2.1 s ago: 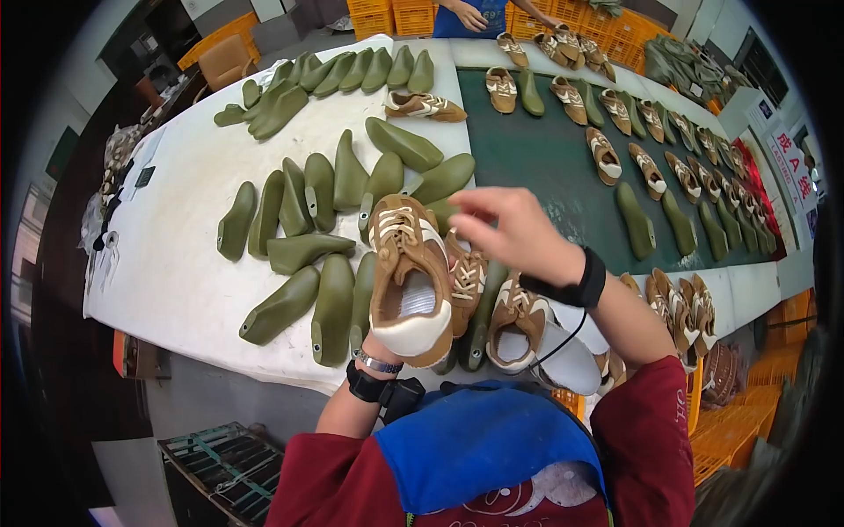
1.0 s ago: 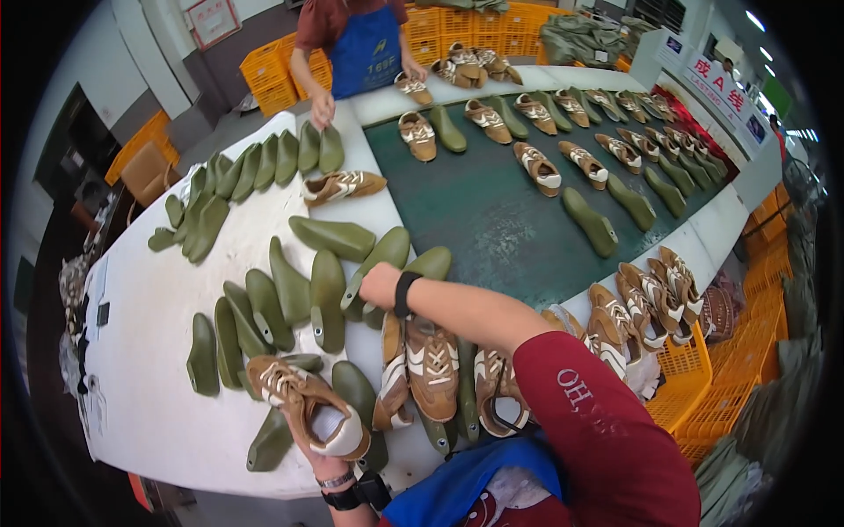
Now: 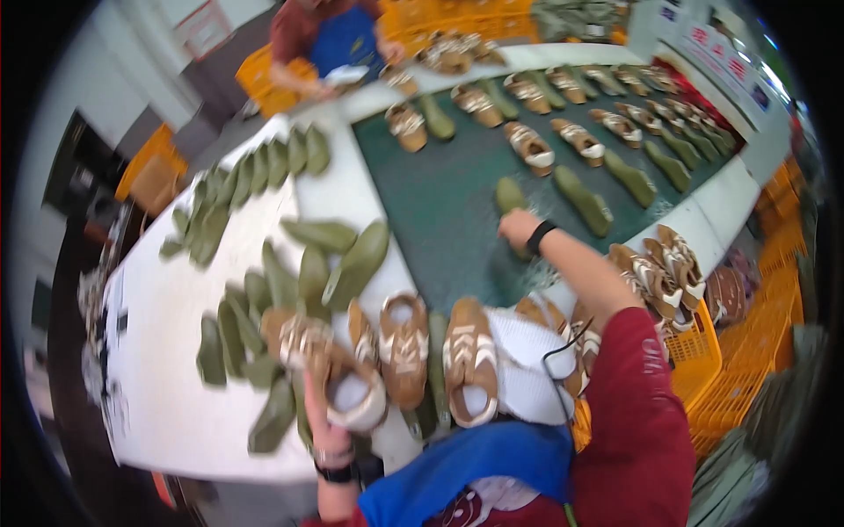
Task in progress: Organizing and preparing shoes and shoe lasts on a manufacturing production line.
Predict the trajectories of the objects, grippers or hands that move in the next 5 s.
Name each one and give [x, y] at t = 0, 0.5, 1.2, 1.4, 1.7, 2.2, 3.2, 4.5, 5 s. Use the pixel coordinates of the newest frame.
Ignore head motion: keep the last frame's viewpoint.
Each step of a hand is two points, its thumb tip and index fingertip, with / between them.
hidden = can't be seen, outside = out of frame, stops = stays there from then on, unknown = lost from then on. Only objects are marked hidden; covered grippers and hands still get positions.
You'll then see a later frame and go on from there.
brown and white sneaker: [324, 369] [403, 315] [456, 186] [475, 183] stops
green shoe last: [514, 213] [536, 213] stops
brown and white sneaker: [363, 336] [363, 336] [363, 336] [360, 349] [336, 362] [406, 366] [631, 295] [621, 320] [496, 353]
green shoe last: [357, 266] [357, 266] [357, 266] [357, 266] [357, 266] [357, 266] [354, 265] [430, 245] [430, 245]
left hand: [343, 400]/[317, 355] [374, 325]/[386, 308] [417, 383]/[387, 356] [372, 382]/[340, 367] [338, 383]/[339, 377] [434, 392]/[415, 359] [337, 295]/[322, 277] [522, 308]/[512, 259] [469, 323]/[497, 312]
right hand: [508, 237]/[505, 234] [464, 338]/[456, 323] [481, 210]/[476, 192] [494, 211]/[484, 201] [525, 260]/[508, 248] [441, 364]/[415, 330] [648, 300]/[649, 263] [630, 325]/[645, 279] [530, 394]/[516, 366]

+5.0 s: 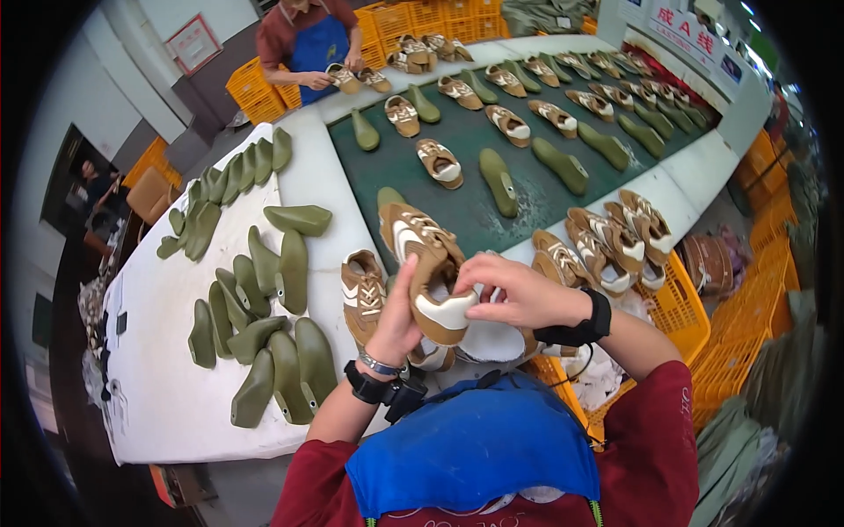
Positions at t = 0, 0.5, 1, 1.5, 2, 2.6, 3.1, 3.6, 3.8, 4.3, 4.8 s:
brown and white sneaker: [426, 270] [424, 136] [368, 202] [367, 203] [382, 187] stops
green shoe last: [390, 202] [390, 202] [390, 202] [390, 202] [399, 208] [412, 216] [438, 213] stops
brown and white sneaker: [364, 296] [365, 294] [373, 315] [374, 319] [374, 320] [376, 316] [391, 316] [399, 292] [409, 287] [445, 308] [407, 298]
left hand: [412, 259]/[441, 252] [384, 306]/[354, 277] [395, 345]/[371, 311] [395, 353]/[370, 318] [395, 354]/[369, 319] [400, 349]/[368, 310] [356, 334]/[358, 301] [336, 296]/[344, 267] [361, 296]/[354, 261] [434, 348]/[394, 289] [401, 320]/[369, 280]
right hand: [469, 317]/[453, 291] [444, 156]/[443, 155] [380, 207]/[380, 203] [380, 236]/[383, 210] [406, 228]/[404, 219] [449, 244]/[446, 228] [472, 293]/[440, 263] [475, 312]/[477, 323] [464, 311]/[470, 304] [432, 374]/[451, 351] [435, 326]/[430, 295]

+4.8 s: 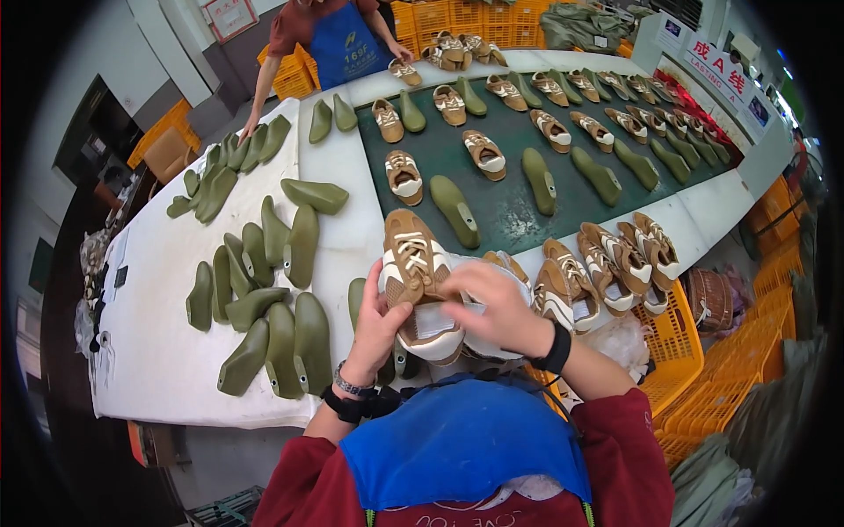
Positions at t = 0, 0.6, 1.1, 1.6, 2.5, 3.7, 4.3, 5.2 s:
brown and white sneaker: [419, 283] [433, 273] [357, 243] [406, 272] [552, 260] hidden hidden hidden
brown and white sneaker: [432, 320] [432, 320] [432, 320] [432, 320] [425, 300] [429, 301] [430, 296] [384, 259]
brown and white sneaker: [470, 278] [470, 278] [470, 278] [470, 278] [470, 278] [501, 238] [505, 238] [504, 284]
left hand: [408, 306]/[381, 262] [409, 286]/[397, 258] [348, 277]/[356, 262] [393, 301]/[391, 271] [457, 300]/[455, 279] [414, 306]/[413, 272] [458, 289]/[464, 271] [381, 320]/[366, 288]
right hand: [443, 315]/[442, 283] [464, 288]/[458, 249] [479, 274]/[479, 229] [457, 261]/[456, 258] [556, 322]/[560, 294] [546, 232]/[541, 225] [529, 317]/[535, 296] [515, 280]/[512, 260]

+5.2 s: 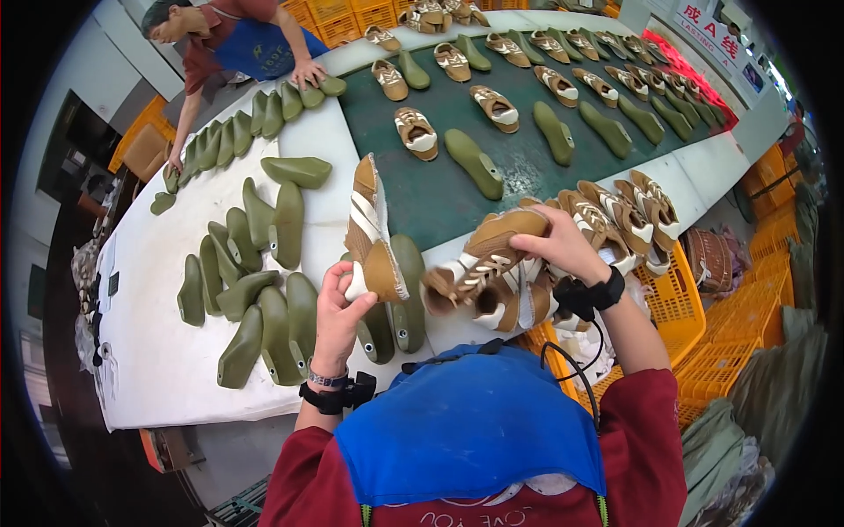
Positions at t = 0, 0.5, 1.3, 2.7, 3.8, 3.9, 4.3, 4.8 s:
brown and white sneaker: [372, 231] [371, 233] [287, 126] stops
brown and white sneaker: [501, 248] [551, 235] stops
brown and white sneaker: [448, 286] [445, 271] [441, 264] [446, 269] stops
green shoe last: [297, 171] [297, 171] [297, 171] [402, 177] [416, 192] stops
left hand: [375, 296]/[355, 263] [315, 316]/[344, 263] [279, 150]/[275, 145] [422, 224]/[419, 200] [355, 331]/[354, 292] [357, 341]/[353, 305] [311, 360]/[287, 340] [306, 344]/[275, 334]
right hand: [514, 244]/[509, 223] [463, 332]/[446, 308] [463, 332]/[451, 315] [451, 335]/[446, 325] [447, 326]/[442, 321] [448, 328]/[448, 322] [453, 332]/[455, 321] [431, 333]/[424, 320]

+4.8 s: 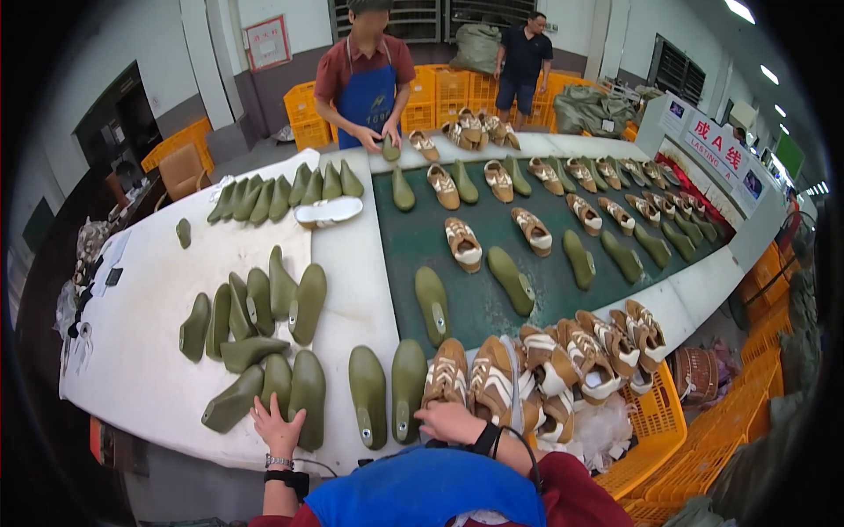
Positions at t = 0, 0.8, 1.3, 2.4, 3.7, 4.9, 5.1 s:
brown and white sneaker: [446, 379] [445, 384] [449, 380] [448, 380] [406, 267] [407, 250] [407, 250]
green shoe last: [276, 385] [284, 384] [314, 395] [302, 382] [301, 376] [320, 392] [330, 389]
green shoe last: [307, 398] [311, 398] [348, 387] [342, 388] [337, 380] [349, 383] [358, 377]
green shoe last: [368, 395] [368, 395] [368, 395] [381, 391] [377, 388] [381, 382] [388, 371]
green shoe last: [407, 389] [407, 389] [407, 389] [414, 378] [409, 376] [415, 367] [426, 368]
left hand: [299, 414]/[271, 397] [306, 410]/[279, 391] [329, 394]/[305, 383] [355, 413]/[334, 389] [357, 414]/[344, 393] [329, 408]/[310, 384] [333, 402]/[317, 378]
right hand: [424, 430]/[419, 418] [426, 432]/[422, 421] [434, 429]/[438, 420] [410, 433]/[407, 405] [414, 281]/[413, 276] [373, 413]/[388, 376] [371, 404]/[385, 375]

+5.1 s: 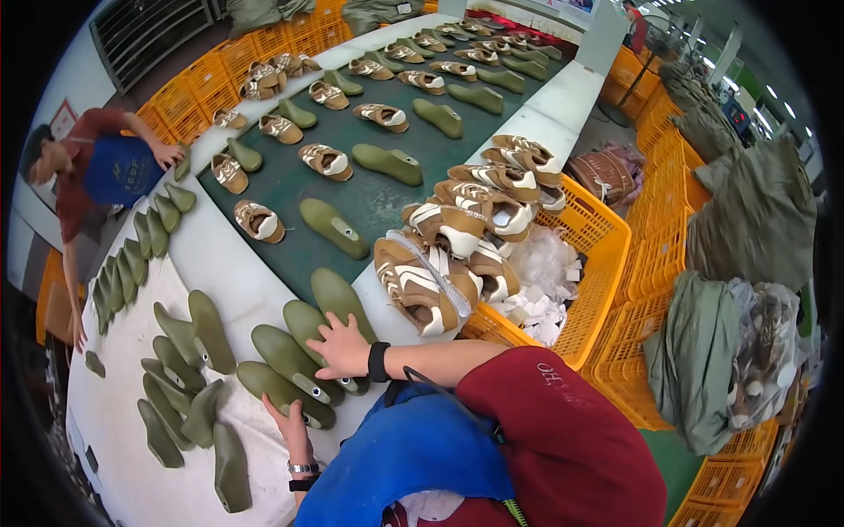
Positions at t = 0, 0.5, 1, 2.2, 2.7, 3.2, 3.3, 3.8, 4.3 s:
green shoe last: [202, 412] [209, 402] [191, 395] [259, 418] stops
green shoe last: [231, 466] [231, 466] [231, 466] [235, 459] [246, 435] [229, 426] stops
green shoe last: [211, 331] [211, 331] [211, 331] [211, 331] [211, 331] [207, 321] [215, 313] [246, 286] [246, 286]
green shoe last: [177, 333] [177, 333] [177, 333] [177, 333] [177, 333] [177, 333] [177, 333] [175, 326] [214, 313]
left hand: [294, 402]/[267, 392] [218, 416]/[191, 396] [203, 397]/[192, 385] [247, 483]/[239, 487] [256, 448]/[249, 454] [220, 336]/[201, 323] [234, 320]/[213, 315] [212, 340]/[178, 328] [214, 327]/[216, 323]
right hand: [322, 378]/[313, 343] [335, 360]/[322, 335] [334, 366]/[323, 340] [337, 356]/[324, 331] [336, 358]/[323, 331] [341, 360]/[326, 334] [341, 360]/[326, 335] [343, 365]/[329, 339] [340, 367]/[324, 341]

